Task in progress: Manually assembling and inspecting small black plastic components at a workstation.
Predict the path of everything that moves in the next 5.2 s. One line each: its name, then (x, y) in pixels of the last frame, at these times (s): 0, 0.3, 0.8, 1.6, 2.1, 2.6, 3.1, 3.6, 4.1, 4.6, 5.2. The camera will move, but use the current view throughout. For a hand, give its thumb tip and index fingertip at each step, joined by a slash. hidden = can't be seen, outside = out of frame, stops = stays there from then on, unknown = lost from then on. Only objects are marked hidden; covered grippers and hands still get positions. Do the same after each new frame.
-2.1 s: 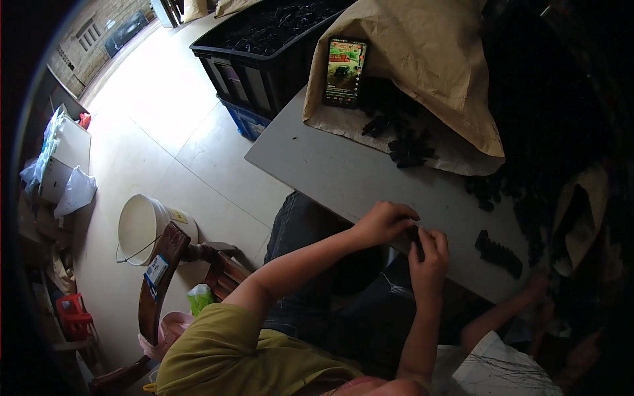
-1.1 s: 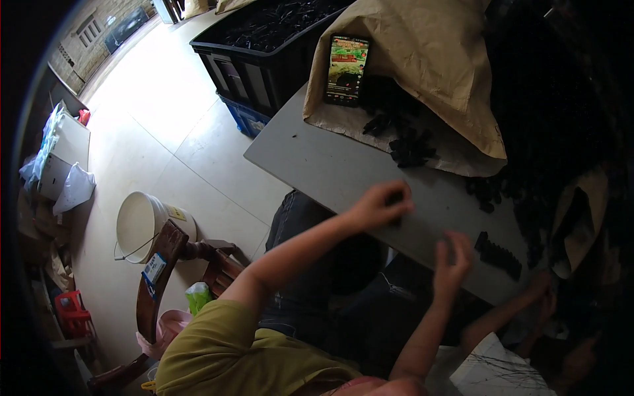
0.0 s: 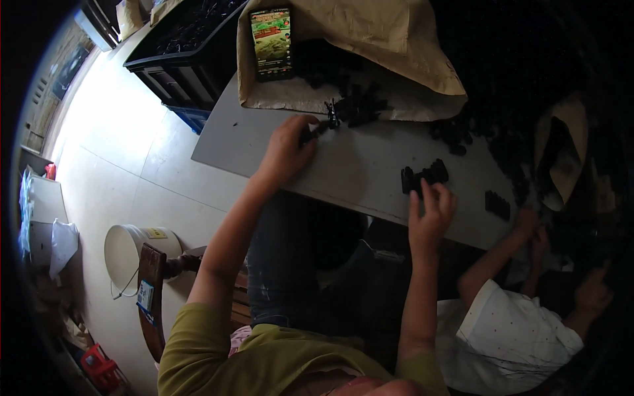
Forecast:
long black plastic clip: (317, 130) (343, 158) (342, 149) (358, 182) (355, 185) (356, 190) hidden hidden hidden hidden hidden
oval black plastic housing: (408, 180) (400, 183) (399, 181) (385, 197) (375, 207) (378, 205) hidden hidden hidden hidden hidden
long black plastic clip: hidden hidden hidden hidden hidden hidden (326, 129) (348, 146) (354, 180) (353, 184) (343, 204)
oval black plastic housing: (420, 180) (422, 186) (422, 186) (422, 186) (422, 186) (422, 186) (422, 184) (408, 191) (382, 195) (379, 199) (366, 220)
left hand: (312, 141)/(316, 122) (325, 148)/(334, 136) (305, 94)/(311, 82) (359, 193)/(363, 176) (364, 194)/(366, 180) (361, 197)/(366, 183) (338, 134)/(337, 128) (344, 152)/(349, 139) (350, 189)/(356, 173) (350, 196)/(358, 180) (354, 217)/(354, 200)
right hand: (413, 193)/(423, 183) (394, 193)/(401, 180) (394, 190)/(403, 178) (379, 200)/(381, 180) (372, 208)/(372, 185) (371, 207)/(378, 187) (420, 192)/(430, 184) (409, 201)/(416, 189) (381, 203)/(386, 185) (377, 208)/(381, 188) (359, 229)/(368, 220)

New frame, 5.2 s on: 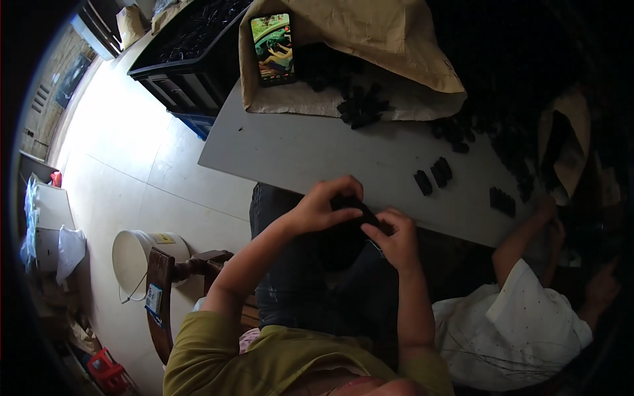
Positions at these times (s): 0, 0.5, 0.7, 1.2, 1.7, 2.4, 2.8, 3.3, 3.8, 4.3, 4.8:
long black plastic clip: hidden (364, 117) (362, 131) (379, 190) (378, 197) (376, 206) hidden hidden hidden hidden hidden
oval black plastic housing: (423, 182) (423, 185) (421, 189) (400, 201) (402, 210) (398, 217) hidden hidden hidden hidden hidden
long black plastic clip: hidden hidden hidden (372, 147) (372, 147) (372, 147) (372, 147) (377, 183) (370, 188) (343, 167) hidden
oval black plastic housing: (438, 174) (438, 174) (438, 174) (438, 174) (438, 174) (438, 174) (438, 174) (418, 189) (389, 205) (353, 183) hidden
oval black plastic housing: (445, 168) (445, 168) (445, 168) (445, 168) (445, 168) (445, 168) (445, 168) (445, 168) (445, 168) (445, 168) (429, 178)
left hand: (358, 216)/(358, 200) (364, 131)/(358, 118) (357, 143)/(353, 129) (372, 199)/(380, 183) (375, 207)/(384, 190) (380, 217)/(390, 197) (366, 154)/(357, 147) (373, 190)/(375, 173) (374, 196)/(376, 181) (363, 170)/(362, 167) (376, 126)/(376, 114)
right hand: (364, 228)/(373, 220) (419, 187)/(431, 175) (418, 192)/(428, 181) (395, 203)/(400, 184) (399, 215)/(401, 196) (383, 225)/(392, 210) (435, 184)/(445, 176) (417, 196)/(424, 182) (386, 207)/(391, 192) (414, 185)/(422, 178) (428, 179)/(433, 171)

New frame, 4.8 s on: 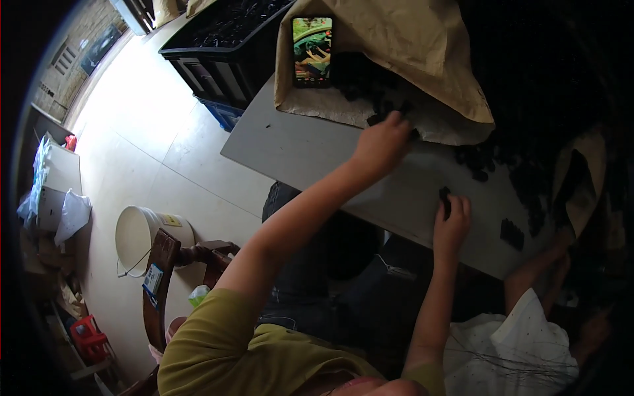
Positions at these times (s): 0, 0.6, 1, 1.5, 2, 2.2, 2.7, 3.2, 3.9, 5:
long black plastic clip: (408, 136) (402, 196) (402, 202) (399, 206) (389, 220) (370, 242) hidden hidden hidden hidden
oval black plastic housing: (445, 201) (424, 212) (420, 219) (418, 224) (411, 234) (391, 253) hidden hidden hidden hidden
left hand: (400, 142)/(402, 131) (403, 207)/(409, 192) (404, 209)/(413, 193) (405, 210)/(408, 197) (396, 229)/(407, 216) (372, 253)/(385, 238) (388, 153)/(395, 131) (392, 138)/(400, 128) (381, 183)/(402, 181) (345, 138)/(351, 119)
right hand: (443, 202)/(449, 194) (419, 215)/(422, 198) (414, 220)/(419, 200) (410, 224)/(416, 203) (398, 240)/(402, 231) (384, 252)/(388, 243) (448, 153)/(474, 139) (432, 168)/(450, 150) (436, 203)/(462, 184) (443, 188)/(450, 172)

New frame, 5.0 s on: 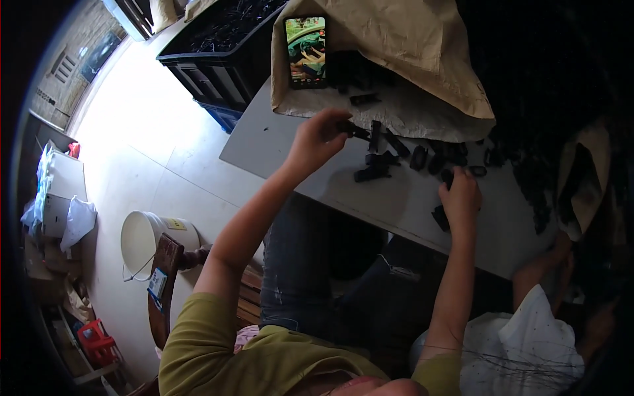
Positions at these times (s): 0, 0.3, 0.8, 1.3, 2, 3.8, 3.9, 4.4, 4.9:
long black plastic clip: (352, 129) (382, 190) (379, 220) hidden hidden hidden hidden hidden hidden
oval black plastic housing: (448, 178) (418, 202) (395, 232) hidden hidden hidden hidden hidden hidden
long black plastic clip: (371, 174) (371, 174) (371, 174) (379, 172) (339, 138) stops
long black plastic clip: hidden hidden hidden hidden (389, 159) (389, 159) (389, 162) (384, 208) (376, 235)
oval black plastic housing: hidden hidden (449, 209) (449, 209) (449, 209) (442, 210) (432, 215) (408, 219) (402, 249)
left hand: (346, 138)/(351, 118) (365, 196)/(376, 177) (380, 229)/(386, 207) (365, 187)/(363, 176) (377, 158)/(382, 146) (374, 168)/(371, 153) (370, 166)/(373, 152) (384, 216)/(394, 199) (382, 246)/(390, 230)
right hand: (448, 186)/(455, 170) (419, 210)/(422, 186) (388, 241)/(397, 226) (433, 229)/(444, 218) (427, 227)/(437, 214) (444, 219)/(452, 211) (432, 223)/(442, 213) (406, 229)/(414, 209) (386, 255)/(396, 247)

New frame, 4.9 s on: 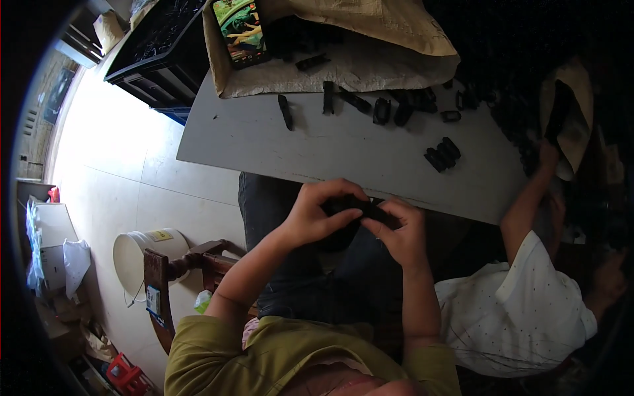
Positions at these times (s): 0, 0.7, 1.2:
long black plastic clip: (285, 112) (316, 132) (352, 177)
oval black plastic housing: (436, 159) (422, 170) (380, 183)
left hand: (356, 214)/(362, 196) (301, 142)/(306, 127) (353, 186)/(357, 167)
right hand: (363, 223)/(374, 212) (420, 173)/(427, 161) (380, 190)/(382, 169)

